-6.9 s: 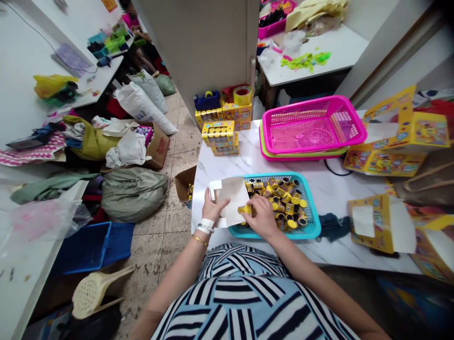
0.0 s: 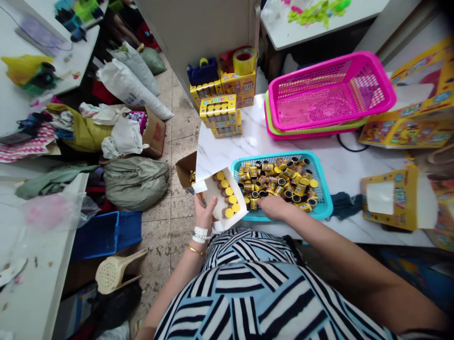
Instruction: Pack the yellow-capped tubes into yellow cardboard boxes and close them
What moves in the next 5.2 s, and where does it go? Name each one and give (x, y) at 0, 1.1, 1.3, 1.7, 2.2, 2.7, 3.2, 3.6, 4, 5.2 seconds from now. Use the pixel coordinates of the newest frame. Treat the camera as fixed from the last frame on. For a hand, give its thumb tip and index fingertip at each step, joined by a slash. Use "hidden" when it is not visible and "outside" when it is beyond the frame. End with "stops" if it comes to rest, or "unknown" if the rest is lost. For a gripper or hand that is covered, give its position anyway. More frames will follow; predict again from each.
left hand: (216, 197)/(203, 185) (210, 202)/(203, 194) (208, 202)/(202, 194) (214, 207)/(200, 192) (217, 205)/(203, 192) (214, 202)/(206, 191) (223, 205)/(206, 189) (219, 205)/(205, 190) (218, 204)/(206, 191) unknown
right hand: (267, 208)/(261, 208) (244, 205)/(245, 207) (244, 206)/(246, 207) (229, 202)/(223, 190) (220, 212)/(220, 200) (268, 204)/(266, 200) (222, 199)/(220, 190) (260, 202)/(257, 198) (258, 204)/(260, 198) (225, 191)/(223, 188)

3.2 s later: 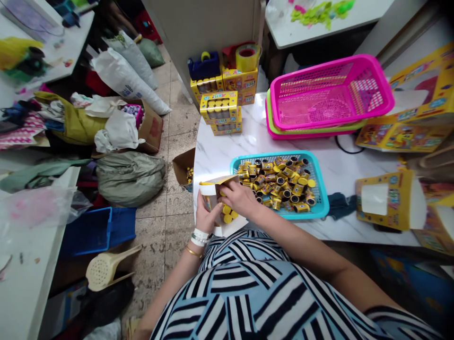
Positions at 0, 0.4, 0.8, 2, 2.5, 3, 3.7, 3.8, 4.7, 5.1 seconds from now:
right hand: (221, 197)/(218, 188) (258, 201)/(255, 197) (257, 203)/(258, 197) (224, 189)/(222, 186) (230, 187)/(226, 183) (227, 193)/(218, 182) (219, 192)/(217, 191) (219, 194)/(217, 192) (215, 199)/(213, 191) (214, 219)/(214, 211)

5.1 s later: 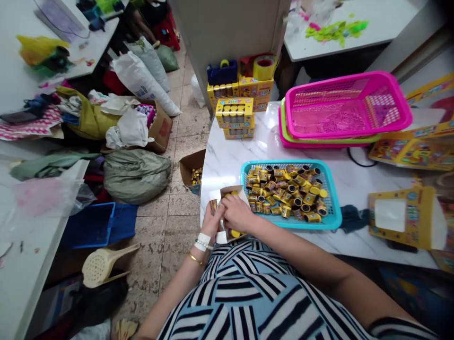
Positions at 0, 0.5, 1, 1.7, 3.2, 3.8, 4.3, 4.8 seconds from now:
right hand: (223, 221)/(224, 213) (228, 206)/(229, 204) (225, 206)/(228, 201) (224, 201)/(231, 192) (227, 228)/(222, 221) (263, 190)/(262, 186) (263, 192)/(260, 190) (253, 195)/(252, 190)

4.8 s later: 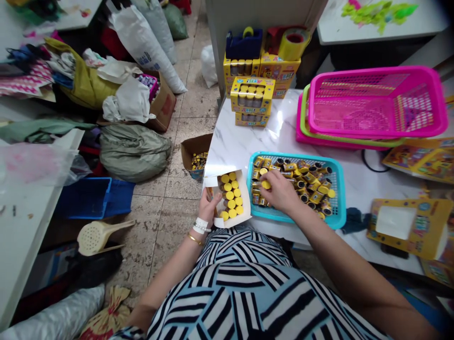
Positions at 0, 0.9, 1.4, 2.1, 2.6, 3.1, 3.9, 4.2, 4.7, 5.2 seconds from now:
open yellow cardboard box with white interior: (230, 197) (235, 183) (232, 191) (227, 189) (232, 193) (232, 196) (236, 186) (235, 192) (249, 197) (251, 185)
yellow-capped tube: hidden hidden hidden hidden hidden hidden hidden hidden (269, 202) (304, 193)
right hand: (261, 186)/(260, 181) (250, 188)/(251, 186) (248, 194)/(246, 192) (237, 192)/(233, 178) (229, 208)/(224, 200) (235, 192)/(235, 191) (226, 202)/(225, 196) (262, 186)/(263, 183) (276, 202)/(274, 194) (301, 197)/(302, 194)

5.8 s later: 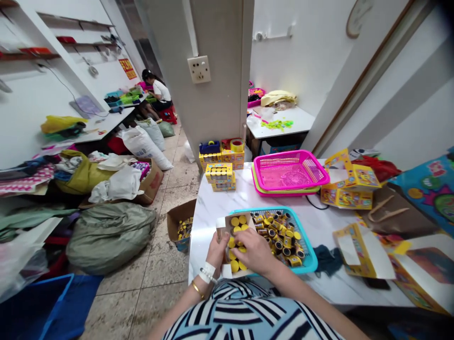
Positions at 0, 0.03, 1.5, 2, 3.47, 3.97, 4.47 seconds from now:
open yellow cardboard box with white interior: (238, 244) (238, 243) (232, 242) (232, 246) (235, 253) stops
left hand: (227, 232)/(228, 228) (227, 232)/(227, 228) (217, 234)/(221, 231) (217, 237)/(222, 233) (222, 243)/(224, 240) (225, 242)/(221, 240) (226, 248)/(218, 239)
right hand: (238, 243)/(238, 242) (240, 239)/(241, 240) (258, 229)/(258, 227) (263, 241)/(263, 241) (244, 233)/(239, 225) (253, 244)/(260, 238) (256, 242)/(260, 235)

